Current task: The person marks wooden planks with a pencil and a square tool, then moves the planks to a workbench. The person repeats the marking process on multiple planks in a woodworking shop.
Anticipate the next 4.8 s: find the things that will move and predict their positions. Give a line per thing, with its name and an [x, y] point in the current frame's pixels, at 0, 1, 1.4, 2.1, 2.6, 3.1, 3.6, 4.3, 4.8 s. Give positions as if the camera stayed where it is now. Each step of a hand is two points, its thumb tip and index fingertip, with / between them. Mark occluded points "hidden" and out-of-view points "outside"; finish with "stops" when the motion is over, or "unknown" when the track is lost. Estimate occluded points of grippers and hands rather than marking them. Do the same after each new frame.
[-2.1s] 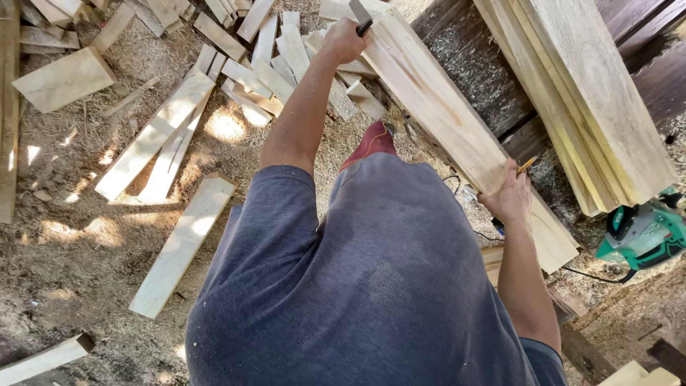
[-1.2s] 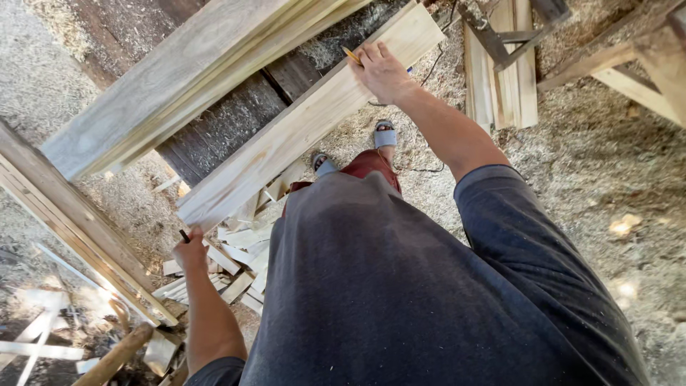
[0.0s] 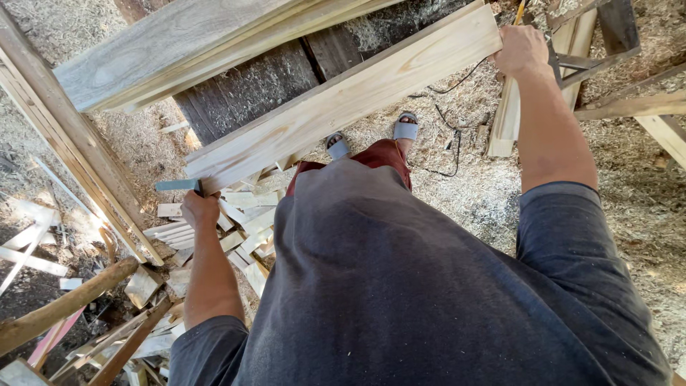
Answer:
pale wooden plank: [345, 100] [327, 112] [345, 89] stops
metal try square with dark handle: [187, 186] [194, 187] [213, 196] [466, 86] [491, 56] [479, 58] [478, 58] [477, 59] [455, 69]
yellow pencil: [520, 13] [528, 21] [538, 33] [491, 146] [511, 113] [492, 74] [493, 71] [515, 76] [488, 97]
left hand: [217, 194]/[204, 199] [223, 191]/[203, 199] [231, 198]/[225, 206] [448, 95]/[441, 91] [475, 63]/[475, 54] [470, 64]/[473, 54] [473, 61]/[474, 52] [470, 59]/[469, 56] [445, 78]/[444, 70]
right hand: [494, 56]/[503, 45] [504, 56]/[505, 46] [498, 56]/[511, 41] [493, 149]/[490, 142] [516, 116]/[505, 119] [495, 80]/[489, 85] [495, 72]/[490, 83] [526, 84]/[512, 86] [491, 103]/[485, 107]

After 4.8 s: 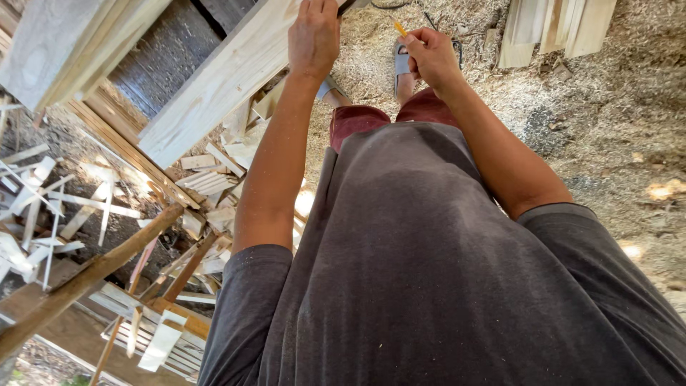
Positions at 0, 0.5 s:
yellow pencil: [402, 30] [383, 13]
right hand: [406, 39]/[403, 44] [388, 23]/[386, 30]

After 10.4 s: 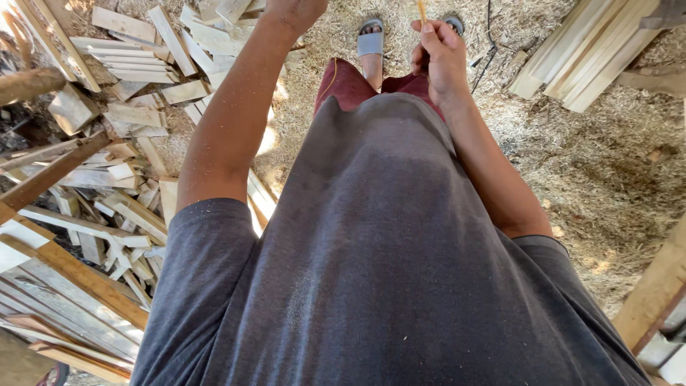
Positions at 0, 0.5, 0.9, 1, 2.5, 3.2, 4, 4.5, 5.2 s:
yellow pencil: [422, 13] [393, 8] hidden hidden outside outside outside outside outside
right hand: [428, 23]/[415, 26] [395, 10]/[385, 17] [384, 4]/[382, 19] [380, 4]/[380, 17] outside outside outside outside [303, 9]/outside

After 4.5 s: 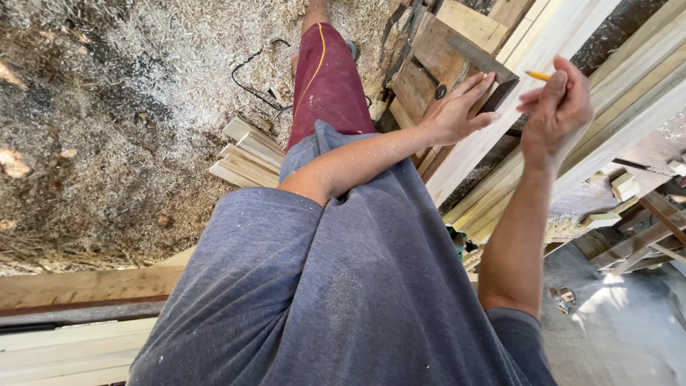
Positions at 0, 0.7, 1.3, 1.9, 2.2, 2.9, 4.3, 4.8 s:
metal try square with dark handle: [494, 68] [489, 61] [516, 40] [526, 29] [526, 28] [516, 24] outside outside
yellow pencil: [541, 76] [551, 72] [559, 69] [586, 37] [580, 19] [552, 21] outside outside
left hand: [498, 119]/[491, 69] [497, 120]/[493, 72] [520, 94]/[514, 43] [529, 83]/[522, 29] [530, 83]/[522, 29] [530, 83]/[522, 30] [566, 43]/outside [570, 43]/outside
right hand: [558, 73]/[548, 66] [494, 53]/[509, 61] [573, 47]/[576, 68] [582, 34]/[584, 37] [579, 16]/[577, 19] [544, 21]/[547, 24] outside outside

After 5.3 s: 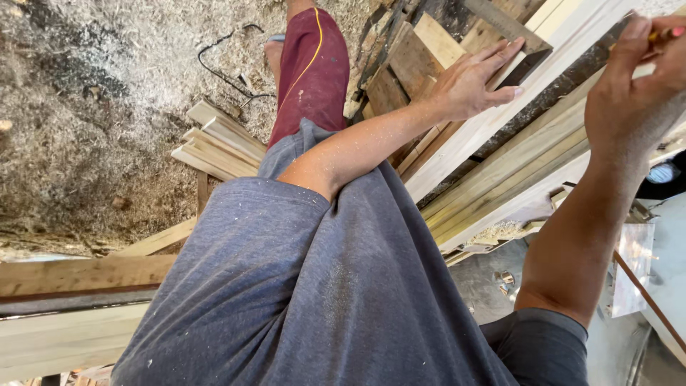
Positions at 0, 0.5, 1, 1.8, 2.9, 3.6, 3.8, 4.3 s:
metal try square with dark handle: [527, 38] [582, 9] [579, 2] [579, 6] [575, 6] outside outside outside
yellow pencil: [661, 35] [641, 45] [597, 22] [595, 31] outside [655, 7] [644, 6] [649, 1]
left hand: [522, 94]/[523, 39] [560, 60]/[563, 0] [560, 66]/[565, 2] [556, 71]/[562, 7] [559, 66]/[561, 5] [566, 56]/outside [589, 38]/outside [589, 36]/outside
right hand: [641, 47]/[631, 47] [639, 47]/[629, 54] [588, 19]/[606, 9] [589, 29]/[602, 16] outside [641, 1]/outside [616, 3]/outside outside

